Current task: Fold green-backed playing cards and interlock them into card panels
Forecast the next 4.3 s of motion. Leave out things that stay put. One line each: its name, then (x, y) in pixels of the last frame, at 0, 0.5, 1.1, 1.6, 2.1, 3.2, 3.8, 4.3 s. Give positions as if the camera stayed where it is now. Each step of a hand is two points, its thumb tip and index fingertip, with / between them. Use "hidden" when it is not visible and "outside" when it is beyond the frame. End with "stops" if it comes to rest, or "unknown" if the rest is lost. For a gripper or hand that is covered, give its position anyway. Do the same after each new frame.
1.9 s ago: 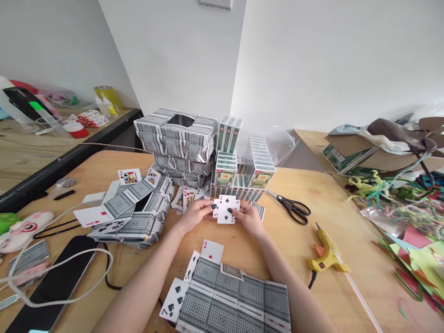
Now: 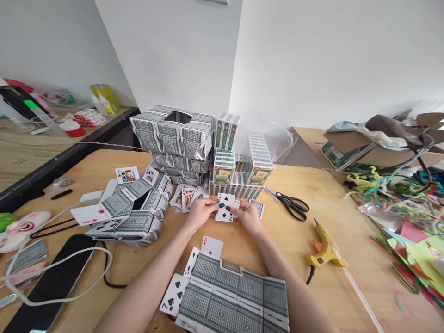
number five playing card: (236, 204) (234, 205) (235, 204) (237, 203) (237, 203) (233, 201) (234, 203) (226, 205)
left hand: (224, 205)/(222, 208) (217, 202)/(218, 209) (221, 203)/(214, 215) (227, 212)/(223, 220) (223, 208)/(223, 215) (223, 209)/(219, 214) (224, 210)/(220, 215) (227, 214)/(222, 218)
right hand: (229, 210)/(228, 208) (226, 212)/(225, 210) (229, 210)/(227, 207) (231, 206)/(230, 205) (231, 208)/(229, 205) (234, 205)/(231, 206) stops

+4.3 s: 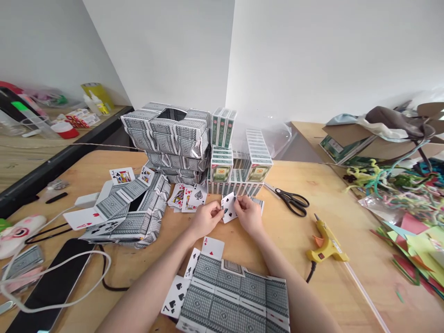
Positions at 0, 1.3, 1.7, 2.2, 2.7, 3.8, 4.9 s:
number five playing card: (224, 203) (219, 199) (231, 198) (219, 199) (217, 198) (232, 206) (229, 205)
left hand: (226, 213)/(221, 216) (221, 206)/(218, 209) (219, 207)/(215, 212) (221, 208)/(220, 209) (222, 206)/(222, 205) (224, 209)/(221, 212) (222, 205)/(222, 207)

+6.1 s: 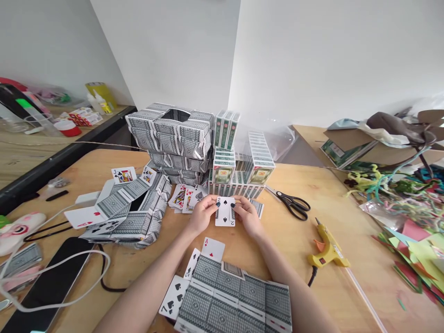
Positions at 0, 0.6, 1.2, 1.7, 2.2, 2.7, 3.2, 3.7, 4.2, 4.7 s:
two of spades playing card: (225, 211) (226, 213) (222, 217) (220, 221) (219, 219) (218, 219) (221, 219) (219, 217) (220, 206) (222, 208)
number five playing card: (232, 211) (233, 212) (228, 217) (226, 222) (221, 223) (220, 224) (221, 223) (220, 222) (222, 212) (221, 215)
left hand: (221, 205)/(224, 200) (220, 206)/(221, 205) (217, 207)/(218, 207) (220, 209)/(222, 209) (224, 208)/(221, 211) (220, 205)/(219, 212) (221, 206)/(216, 215) (220, 204)/(218, 209) (221, 206)/(220, 201) (219, 203)/(219, 196)
right hand: (233, 205)/(230, 201) (234, 206)/(233, 204) (234, 207)/(231, 207) (230, 211)/(229, 218) (227, 212)/(223, 220) (225, 213)/(219, 219) (224, 212)/(224, 221) (226, 210)/(220, 213) (230, 205)/(228, 208) (229, 208)/(226, 198)

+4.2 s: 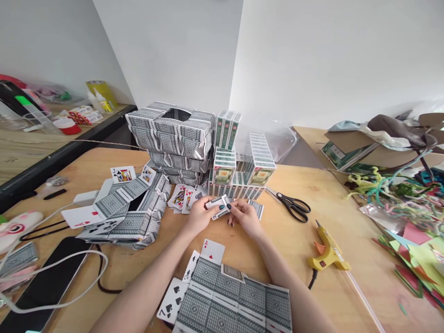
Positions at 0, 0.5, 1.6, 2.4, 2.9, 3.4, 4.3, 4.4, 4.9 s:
number five playing card: (221, 213) (220, 216) (223, 213) (222, 216) (222, 216) (222, 218) (221, 221) stops
right hand: (230, 206)/(228, 209) (229, 209)/(226, 199) (228, 208)/(230, 203) (230, 205)/(228, 203) (231, 204)/(231, 204) (230, 206)/(231, 205) stops

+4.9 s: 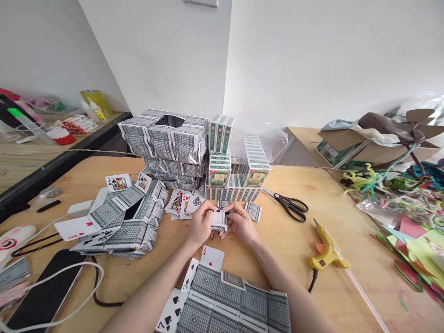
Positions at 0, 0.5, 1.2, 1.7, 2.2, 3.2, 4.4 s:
number five playing card: (219, 227) (220, 234) (221, 226) (220, 225) (220, 227) (220, 224) (218, 210)
left hand: (212, 213)/(215, 213) (215, 217)/(219, 222) (220, 210)/(219, 211) (217, 209)/(218, 213) (219, 212)/(221, 214) (220, 211)/(220, 214) (214, 209)/(218, 201)
right hand: (227, 214)/(226, 211) (223, 213)/(220, 222) (225, 211)/(222, 219) (223, 216)/(221, 225) (224, 216)/(233, 226) (226, 211)/(226, 217) (228, 214)/(228, 215)

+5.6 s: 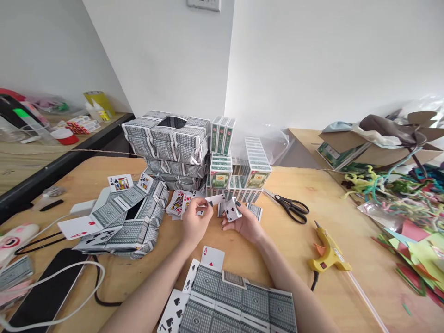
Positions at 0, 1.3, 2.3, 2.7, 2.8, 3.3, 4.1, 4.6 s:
number five playing card: (214, 200) (221, 211) (222, 213) (223, 214) (223, 214) (225, 216) (222, 211) (223, 212)
left hand: (210, 207)/(206, 203) (218, 220)/(224, 203) (222, 223)/(227, 204) (224, 224)/(229, 204) (224, 225)/(229, 204) (225, 227)/(230, 205) (222, 214)/(222, 201) (224, 222)/(226, 204)
right hand: (237, 206)/(229, 206) (230, 210)/(227, 204) (228, 215)/(228, 208) (228, 216)/(230, 209) (228, 217)/(231, 209) (228, 216)/(231, 210) (224, 227)/(230, 208) (225, 225)/(231, 199)

